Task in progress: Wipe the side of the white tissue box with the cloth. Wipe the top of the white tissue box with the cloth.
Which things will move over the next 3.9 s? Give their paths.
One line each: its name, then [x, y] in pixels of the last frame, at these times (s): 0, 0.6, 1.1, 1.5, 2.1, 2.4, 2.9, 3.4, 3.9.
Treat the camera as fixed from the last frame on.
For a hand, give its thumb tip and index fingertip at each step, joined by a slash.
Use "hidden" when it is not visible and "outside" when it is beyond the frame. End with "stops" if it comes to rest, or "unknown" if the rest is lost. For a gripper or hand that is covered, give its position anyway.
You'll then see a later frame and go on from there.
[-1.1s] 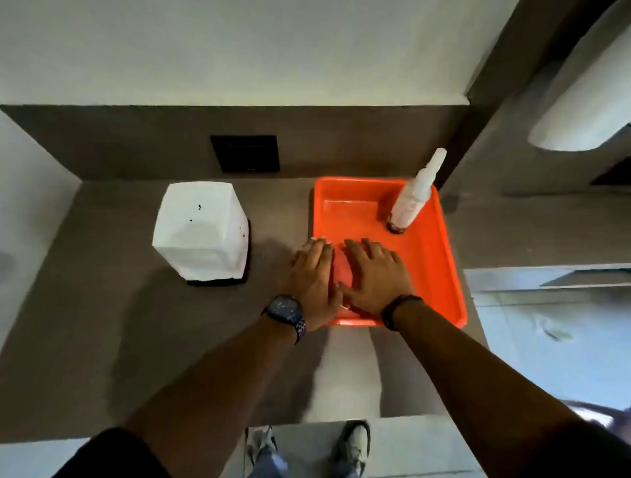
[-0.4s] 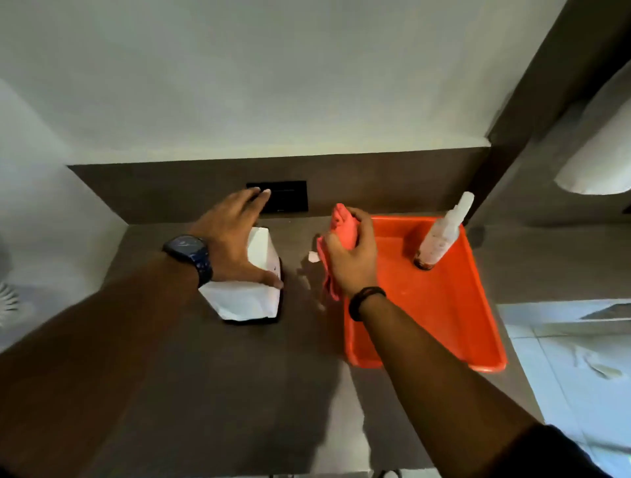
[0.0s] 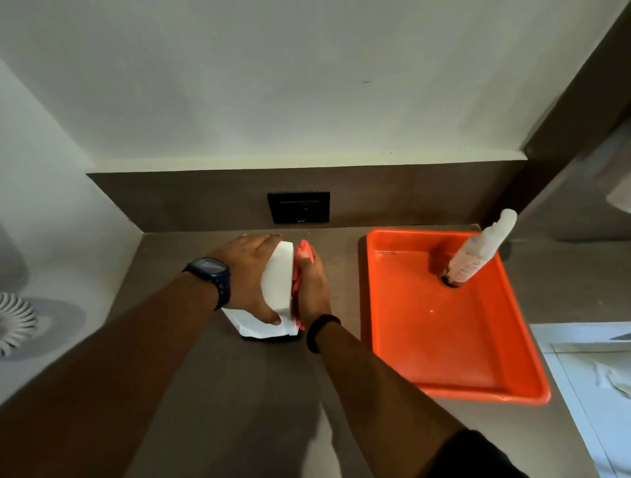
pinkish-red cloth: [301, 266] [300, 269] [303, 272] [304, 271] [271, 255] [267, 252] [264, 261] [266, 262] [326, 277]
white tissue box: [268, 294] [267, 293] [265, 295] [264, 298] [249, 299] [248, 295] [249, 297] [252, 299] [268, 293]
left hand: [280, 323]/[278, 239] [283, 321]/[282, 243] [282, 321]/[281, 239] [283, 319]/[281, 241] [246, 319]/[243, 250] [253, 317]/[244, 241] [256, 321]/[241, 254] [262, 319]/[240, 255] [274, 318]/[256, 231]
right hand: [296, 251]/[298, 243] [300, 260]/[294, 249] [300, 264]/[299, 257] [305, 263]/[297, 261] [227, 276]/[237, 252] [244, 265]/[251, 244] [245, 284]/[246, 262] [253, 280]/[254, 258] [330, 244]/[326, 244]

